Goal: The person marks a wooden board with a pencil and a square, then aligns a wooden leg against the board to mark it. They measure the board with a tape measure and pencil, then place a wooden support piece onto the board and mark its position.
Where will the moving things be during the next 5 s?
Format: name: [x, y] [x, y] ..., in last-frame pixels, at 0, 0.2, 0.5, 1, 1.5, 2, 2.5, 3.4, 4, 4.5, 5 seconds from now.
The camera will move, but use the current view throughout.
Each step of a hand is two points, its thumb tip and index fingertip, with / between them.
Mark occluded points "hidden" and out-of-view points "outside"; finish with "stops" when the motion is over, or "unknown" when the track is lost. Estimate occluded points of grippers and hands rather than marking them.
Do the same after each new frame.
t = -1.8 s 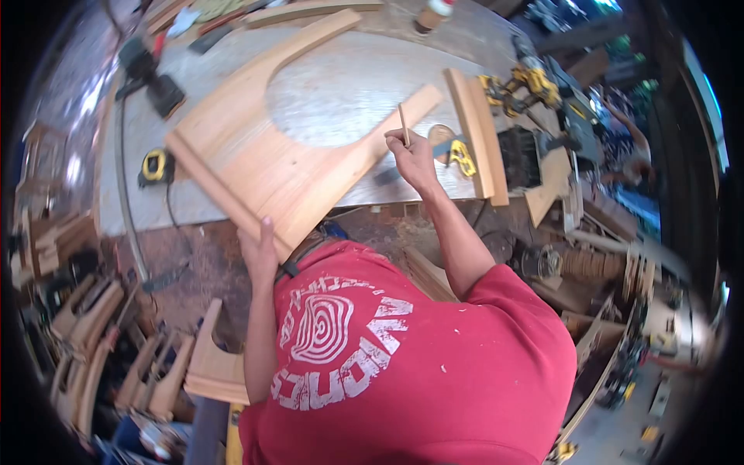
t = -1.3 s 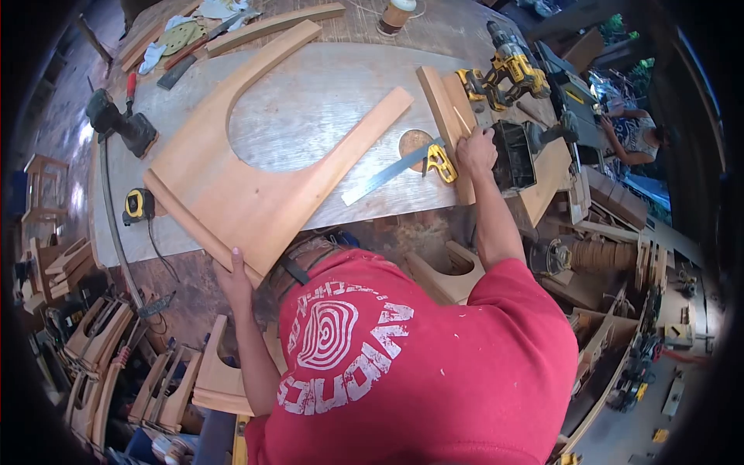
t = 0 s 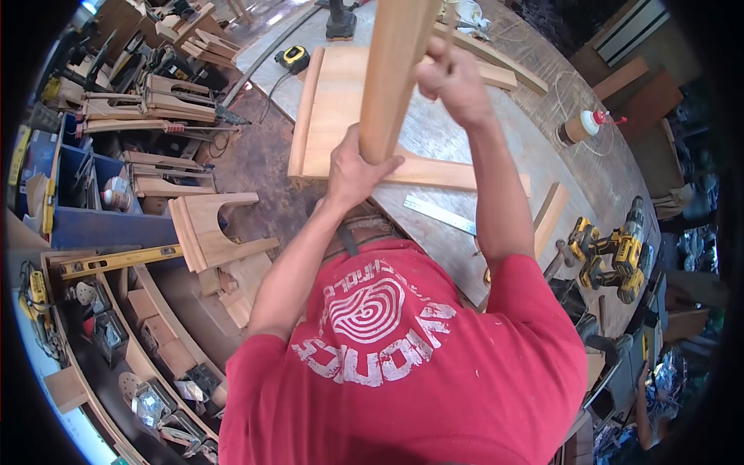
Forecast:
wooden pencil: [449, 37] [399, 39] [383, 67] [373, 128] stops
curved wooden leg piece: [395, 58] [368, 56] [347, 49] [337, 55] [351, 64] [353, 66] [348, 71] stops
left hand: [401, 161]/[372, 132] [380, 152]/[361, 124] [358, 151]/[353, 131] [354, 155]/[355, 136] [348, 156]/[348, 134] stops
right hand: [414, 61]/[396, 36] [359, 79]/[362, 52] [353, 101]/[350, 77] [377, 142]/[378, 126] stops

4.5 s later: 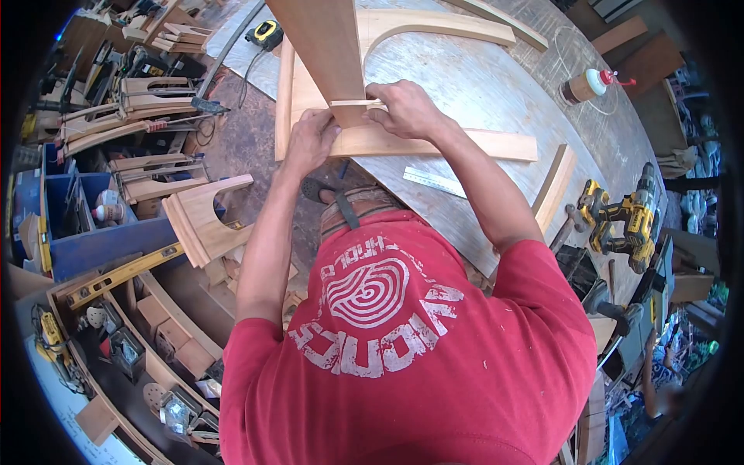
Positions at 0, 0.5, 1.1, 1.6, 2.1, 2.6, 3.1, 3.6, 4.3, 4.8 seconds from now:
wooden pencil: [358, 102] [359, 103] [367, 101] [375, 102] [372, 104] [367, 107] [355, 114] [436, 23] [415, 52] [381, 76]
curved wooden leg piece: [323, 41] [327, 41] [391, 14] [417, 12] [416, 9] [378, 31] [261, 46] [213, 166] [246, 202] [267, 191]
left hand: [337, 128]/[336, 110] [333, 129]/[334, 109] [328, 131]/[332, 106] [332, 133]/[331, 105] [334, 131]/[332, 108] [354, 131]/[330, 101] [372, 123]/[339, 110] [370, 127]/[340, 115] [362, 126]/[341, 119] [363, 116]/[352, 110]
right hand: [367, 115]/[369, 97] [368, 114]/[368, 96] [363, 115]/[361, 97] [365, 116]/[365, 98] [367, 117]/[361, 99] [369, 117]/[364, 98] [373, 118]/[370, 103] [411, 26]/[402, 50] [399, 39]/[388, 71] [355, 74]/[359, 91]

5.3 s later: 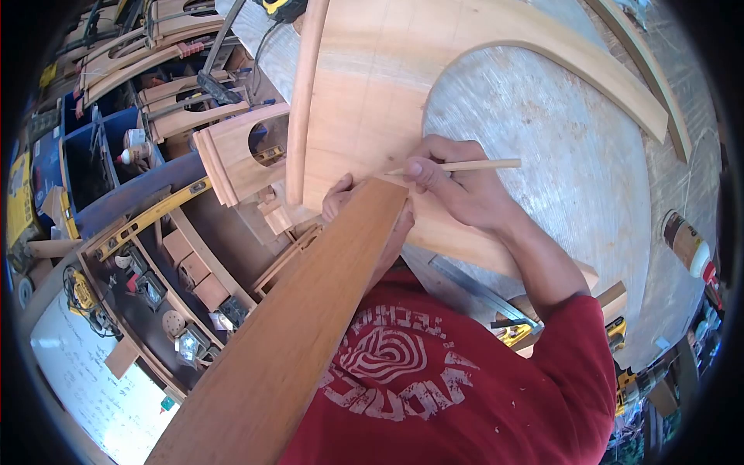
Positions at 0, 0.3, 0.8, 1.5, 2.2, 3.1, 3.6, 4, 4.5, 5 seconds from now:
U-shaped wooden board: [379, 105] [379, 105] [379, 105] [379, 105] [379, 105] [379, 105] [379, 105] [369, 194] [377, 134] [386, 119]
wooden pencil: [456, 166] [438, 182] [443, 169] [429, 185] [427, 188] [425, 187] [442, 267] [571, 323] [621, 344] [446, 276]
curved wooden leg piece: [291, 325] [278, 326] [252, 318] [247, 325] [243, 322] [235, 320] [208, 259] [675, 241] [609, 290] [609, 290]
left hand: [400, 205]/[390, 189] [402, 204]/[386, 184] [405, 204]/[370, 180] [406, 204]/[396, 193] [401, 202]/[390, 194] [403, 204]/[382, 192] [406, 215]/[380, 191] [481, 331]/[495, 307] [307, 205]/[272, 182] [316, 175]/[311, 144]
right hand: [405, 167]/[411, 174] [394, 191]/[396, 179] [405, 174]/[405, 170] [396, 193]/[404, 184] [395, 201]/[400, 188] [401, 197]/[398, 188] [403, 297]/[410, 254] [582, 319]/[598, 301] [608, 332]/[607, 330] [410, 244]/[422, 244]

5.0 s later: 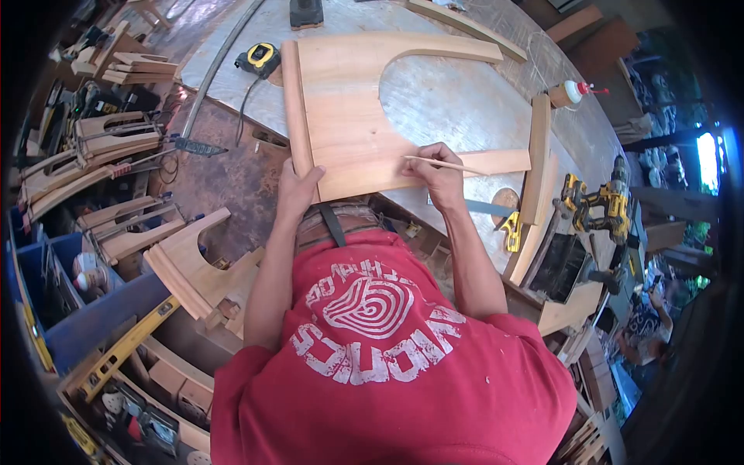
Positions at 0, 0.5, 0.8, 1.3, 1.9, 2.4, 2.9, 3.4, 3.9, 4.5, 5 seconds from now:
U-shaped wooden board: [352, 116] [353, 117] [353, 117] [353, 115] [355, 113] [354, 113] [353, 114] [353, 116] [353, 112] [398, 110] [354, 105]
wooden pencil: [444, 164] [431, 167] [434, 162] [422, 164] [421, 88] [394, 35] [395, 33] [404, 33] [431, 166] [484, 215] [497, 208]
left hand: [321, 165]/[303, 156] [326, 163]/[316, 152] [328, 163]/[319, 152] [328, 163]/[317, 152] [327, 164]/[312, 155] [325, 164]/[311, 156] [323, 165]/[308, 152] [323, 165]/[310, 158] [302, 173]/[315, 153] [380, 198]/[398, 171] [249, 62]/[252, 56]
right hand: [412, 159]/[418, 158] [398, 152]/[407, 161] [400, 153]/[408, 159] [387, 158]/[396, 162] [385, 81]/[392, 81] [366, 36]/[371, 41] [368, 32]/[375, 36] [374, 31]/[383, 34] [437, 182]/[434, 164] [463, 220]/[486, 202] [484, 210]/[499, 208]

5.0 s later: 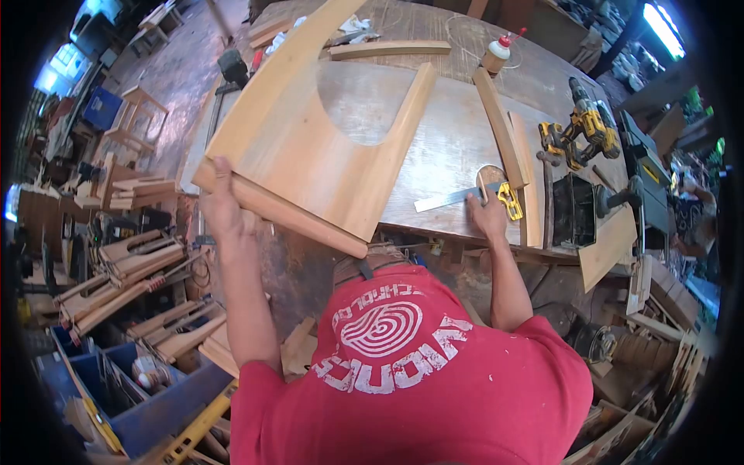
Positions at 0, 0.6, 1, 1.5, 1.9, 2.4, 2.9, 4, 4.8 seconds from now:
U-shaped wooden board: [308, 160] [359, 186] [356, 182] [357, 175] [319, 177] stops
wooden pencil: [482, 188] [519, 154] [519, 167] [523, 224] [506, 223] [494, 238] hidden [482, 92] [460, 95]
curved wooden leg piece: [501, 126] [502, 126] [496, 137] [511, 169] [490, 176] [477, 183] stops
yellow and black tape measure: [236, 152] [236, 152] [236, 152] [236, 152] [227, 147] [216, 157] [291, 259] [314, 280] [302, 286]
left hand: [218, 160]/[221, 155] [237, 211]/[244, 201] [243, 168]/[256, 161] [272, 141]/[280, 145] [235, 152]/[220, 149] [229, 155]/[200, 159] [280, 256]/[288, 216] [324, 272]/[320, 263] [315, 265]/[313, 268]
right hand: [470, 196]/[486, 189] [516, 167]/[528, 157] [506, 175]/[514, 174] [514, 230]/[525, 235] [492, 236]/[509, 231] [483, 244]/[501, 239] [302, 234]/[301, 241] [476, 112]/[478, 107] [447, 85]/[428, 103]

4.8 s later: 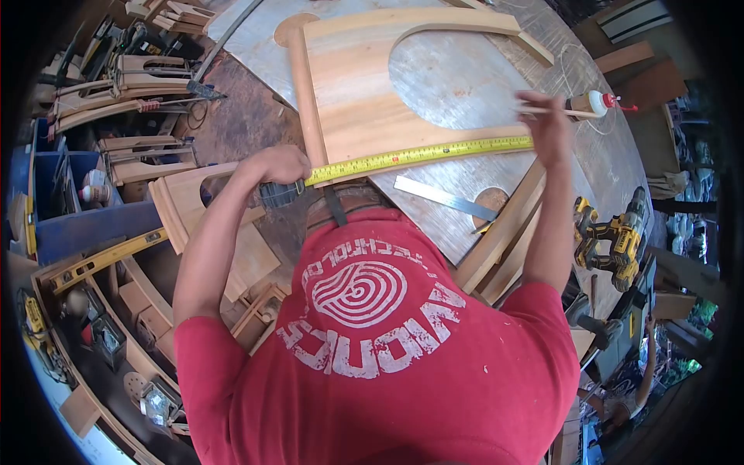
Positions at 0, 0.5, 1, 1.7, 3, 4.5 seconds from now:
wooden pencil: [560, 112] [406, 122] [405, 132] [417, 135] [409, 139] [447, 109]
yellow and black tape measure: [281, 189] [280, 188] [281, 186] [286, 187] [283, 186] [276, 148]
left hand: [305, 176]/[303, 177] [301, 174]/[299, 174] [301, 172]/[299, 173] [311, 175]/[308, 179] [307, 178]/[306, 179] [304, 136]/[301, 140]
right hand: [555, 93]/[524, 95] [374, 151]/[381, 149] [373, 151]/[385, 151] [382, 151]/[392, 151] [377, 152]/[388, 153] [400, 102]/[412, 108]

